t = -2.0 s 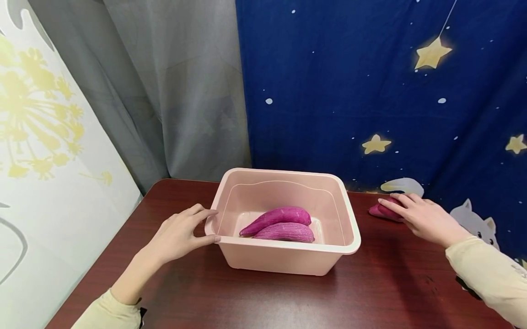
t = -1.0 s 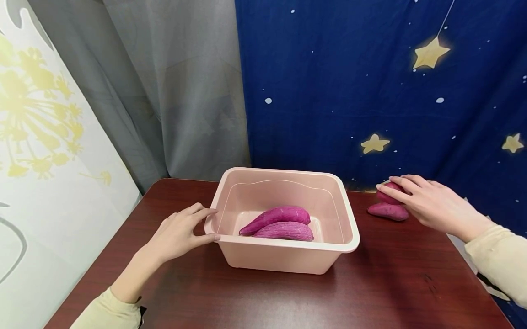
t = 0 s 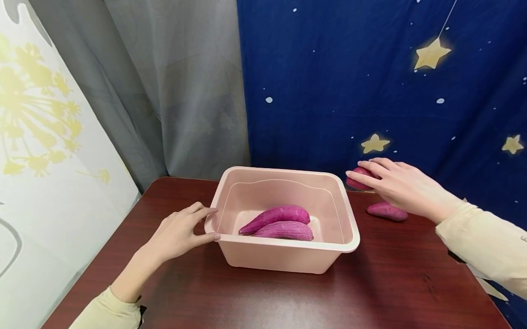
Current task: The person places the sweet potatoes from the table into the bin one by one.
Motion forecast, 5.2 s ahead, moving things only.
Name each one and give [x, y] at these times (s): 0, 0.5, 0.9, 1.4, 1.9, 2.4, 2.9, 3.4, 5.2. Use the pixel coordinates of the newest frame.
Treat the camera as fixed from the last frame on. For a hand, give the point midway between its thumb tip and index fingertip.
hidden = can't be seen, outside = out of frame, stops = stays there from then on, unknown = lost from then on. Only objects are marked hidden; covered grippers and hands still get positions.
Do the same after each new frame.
dark red sweet potato: [362, 179] [337, 176] [318, 174] [300, 174] [284, 175] [276, 181] [272, 189] [271, 197] [279, 217]
right hand: [351, 192] [333, 179] [313, 177] [295, 176] [279, 177] [268, 184] [262, 192] [260, 200] [267, 218]

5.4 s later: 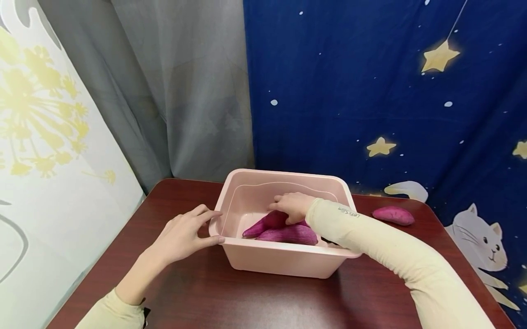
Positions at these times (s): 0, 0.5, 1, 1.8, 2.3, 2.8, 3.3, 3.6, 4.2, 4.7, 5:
right hand: [272, 217] [278, 205] [288, 195] [319, 190] [341, 185] [360, 182] [368, 186] [372, 190] [371, 201] [370, 205] [375, 208]

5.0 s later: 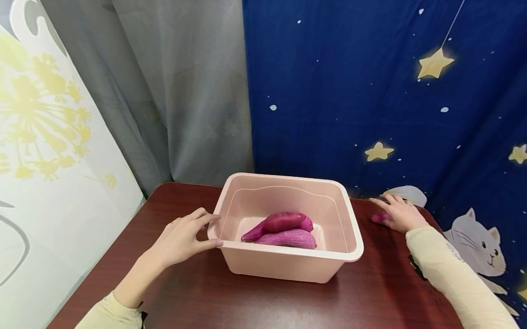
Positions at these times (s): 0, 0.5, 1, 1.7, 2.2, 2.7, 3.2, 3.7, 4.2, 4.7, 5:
purple-red sweet potato: [390, 219] [390, 219] [389, 218] [388, 218] [386, 219] [385, 221] [386, 221] [385, 216] [387, 213] [391, 208] [391, 205]
right hand: [373, 211] [375, 216] [374, 220] [375, 222] [379, 223] [379, 224] [380, 224] [380, 219] [382, 215] [388, 211] [389, 209]

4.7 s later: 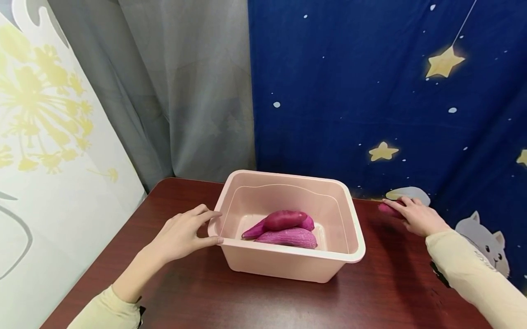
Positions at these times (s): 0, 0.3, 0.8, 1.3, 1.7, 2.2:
purple-red sweet potato: [394, 210] [395, 207] [394, 202] [395, 196] [396, 192] [381, 178]
right hand: [390, 212] [391, 210] [389, 205] [393, 201] [395, 194] [374, 181]

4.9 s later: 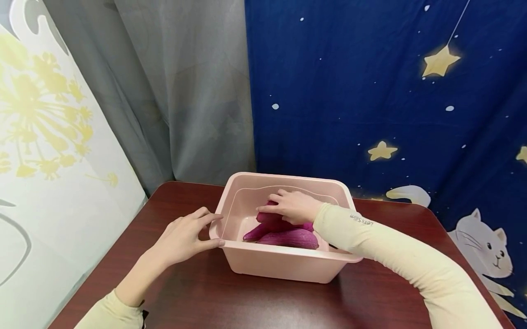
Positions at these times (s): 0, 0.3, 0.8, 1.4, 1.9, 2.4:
purple-red sweet potato: [275, 212] [279, 222] [281, 233] [293, 240] stops
right hand: [266, 216] [269, 223] [272, 232] [273, 223] [274, 211] [286, 203]

